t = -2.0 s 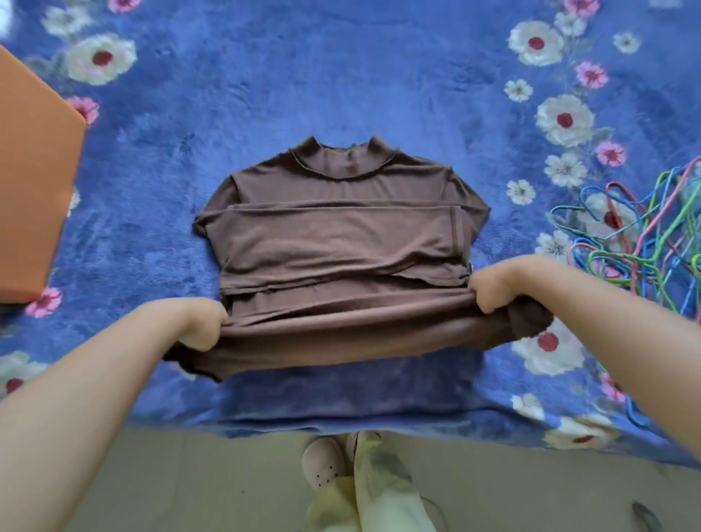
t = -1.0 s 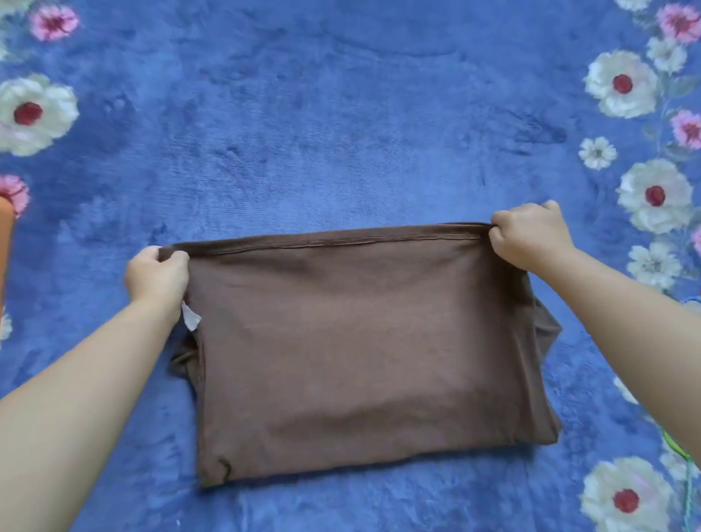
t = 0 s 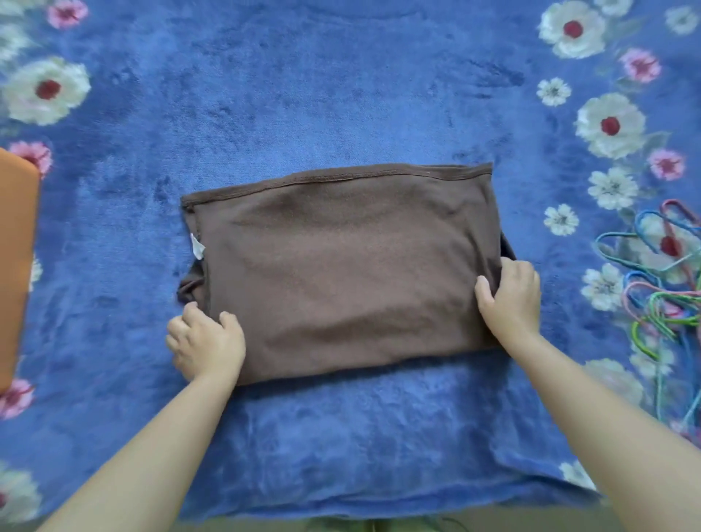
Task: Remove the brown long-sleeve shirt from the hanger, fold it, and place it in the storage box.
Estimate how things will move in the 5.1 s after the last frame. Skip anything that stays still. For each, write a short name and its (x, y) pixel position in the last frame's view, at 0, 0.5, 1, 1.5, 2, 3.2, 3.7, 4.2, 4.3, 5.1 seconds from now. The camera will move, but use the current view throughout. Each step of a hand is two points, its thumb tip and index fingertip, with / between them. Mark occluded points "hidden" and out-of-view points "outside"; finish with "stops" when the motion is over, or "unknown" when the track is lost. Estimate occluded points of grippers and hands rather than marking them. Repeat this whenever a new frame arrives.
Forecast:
brown long-sleeve shirt: (348, 272) (354, 278) (356, 280) (362, 260) (418, 274) (332, 276) (281, 283) (263, 280) (273, 279) (279, 294)
left hand: (219, 314)/(190, 305) (185, 360)/(198, 379) (224, 361)/(234, 327) (449, 236)/(457, 226) (459, 193)/(468, 168) (309, 197)/(328, 188) (187, 240)/(209, 232) (183, 312)/(223, 293) (191, 307)/(229, 291) unknown
right hand: (483, 276)/(503, 263) (528, 306)/(530, 303) (513, 317)/(511, 319) (491, 318)/(505, 329) (500, 239)/(519, 256) (368, 318)/(377, 314) (221, 339)/(227, 340) (337, 341)/(312, 312) (376, 319)/(332, 286) (343, 330)/(322, 305)

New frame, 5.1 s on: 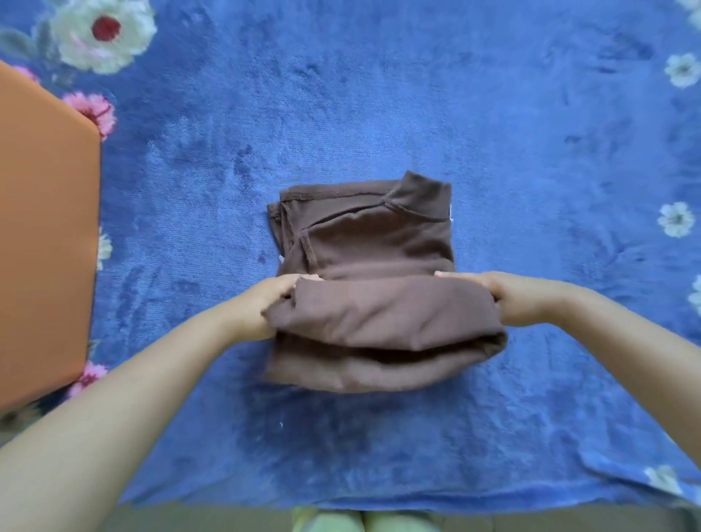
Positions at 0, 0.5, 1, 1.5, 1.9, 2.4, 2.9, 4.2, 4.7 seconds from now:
brown long-sleeve shirt: (378, 287) (371, 254) (368, 259) (372, 257) (372, 259) (370, 254) (374, 259) hidden outside
right hand: (456, 332)/(427, 302) (447, 233)/(444, 252) (442, 209)/(449, 219) (414, 223)/(401, 207) (411, 189)/(411, 195) (412, 210)/(417, 190) (425, 231)/(454, 220) outside outside

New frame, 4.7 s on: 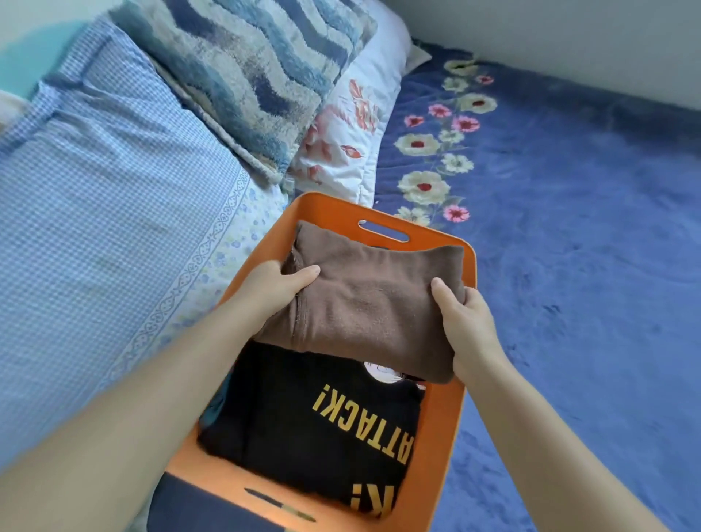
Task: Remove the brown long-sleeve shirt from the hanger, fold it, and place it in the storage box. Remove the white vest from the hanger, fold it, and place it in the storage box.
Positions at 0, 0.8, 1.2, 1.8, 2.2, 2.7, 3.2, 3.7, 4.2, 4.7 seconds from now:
brown long-sleeve shirt: (367, 304) (369, 280) (373, 279) (487, 385) (487, 385) hidden hidden hidden hidden hidden
left hand: (320, 262)/(299, 264) (355, 274)/(343, 270) (360, 268)/(348, 263) (457, 239)/(437, 227) unknown
right hand: (434, 274)/(434, 283) (387, 283)/(393, 285) (388, 280)/(392, 283) (599, 286)/(600, 221) unknown

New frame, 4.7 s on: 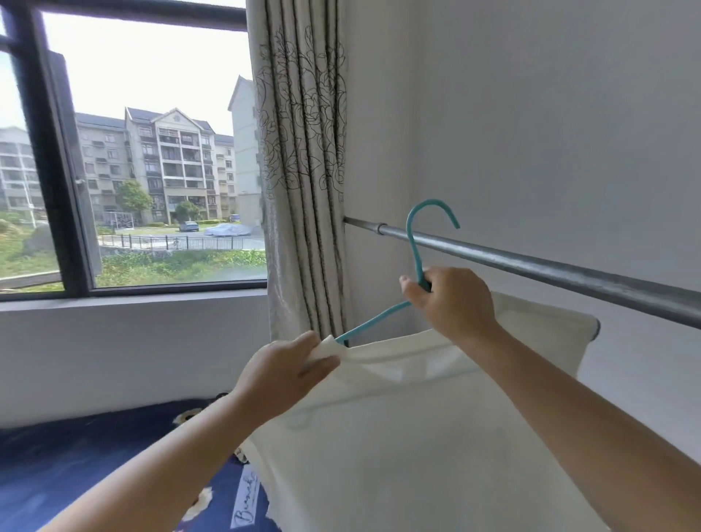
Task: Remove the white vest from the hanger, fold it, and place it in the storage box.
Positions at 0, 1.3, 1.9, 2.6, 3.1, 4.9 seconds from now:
white sleeveless vest: (427, 439) outside outside outside outside outside
teal clothes hanger: (429, 313) outside (201, 436) (214, 359) outside hidden
left hand: (338, 362)/(313, 354) outside outside outside outside outside
right hand: (401, 270)/(425, 294) outside/(117, 435) (238, 424)/(222, 444) (192, 396)/(165, 406) outside unknown

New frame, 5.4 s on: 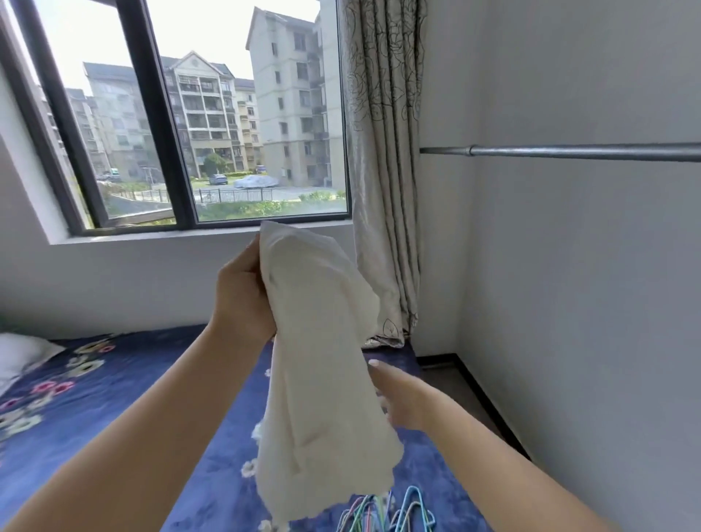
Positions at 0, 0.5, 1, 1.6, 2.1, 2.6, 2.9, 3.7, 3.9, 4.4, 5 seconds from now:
white sleeveless vest: (323, 378) (323, 444) (204, 508) outside outside outside outside outside outside outside outside
left hand: (275, 237)/(288, 255) (192, 346)/(217, 365) outside/(202, 479) outside outside outside outside outside outside (53, 430)/(54, 434) (92, 501)/(95, 482)
right hand: (340, 366)/(342, 376) (386, 364)/(376, 365) (201, 298)/(177, 302) outside (76, 364)/(106, 345) outside outside (137, 443)/(141, 444) (161, 471)/(153, 478) (189, 421)/(190, 428) (193, 472)/(209, 458)

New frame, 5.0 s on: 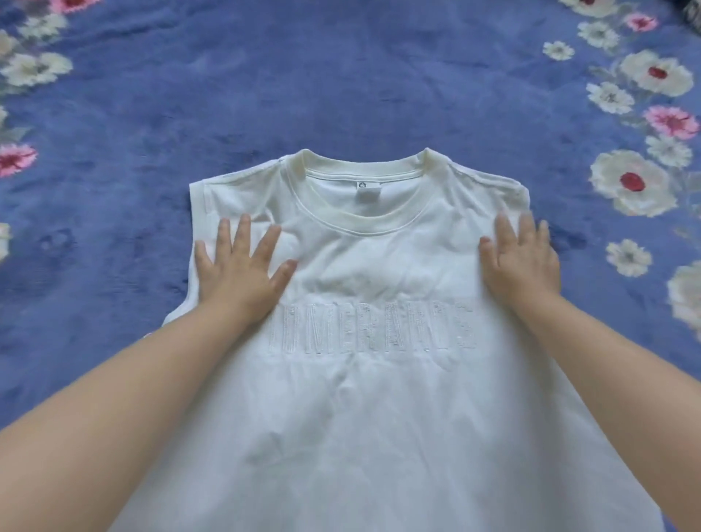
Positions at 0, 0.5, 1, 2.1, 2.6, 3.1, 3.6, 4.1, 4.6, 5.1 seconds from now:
white sleeveless vest: (372, 384) (376, 410) (381, 509) outside outside outside (370, 457) (362, 420) (380, 430) (390, 436)
left hand: (289, 255)/(273, 219) (284, 291)/(267, 249) outside/(275, 473) outside outside (19, 506)/outside (97, 255)/(120, 258) (326, 402)/(312, 368) outside/(357, 500) outside/(347, 516)
right hand: (485, 238)/(503, 214) (527, 264)/(539, 262) (583, 487)/(594, 454) outside outside outside (664, 261)/(632, 267) (614, 348)/(606, 371) outside outside

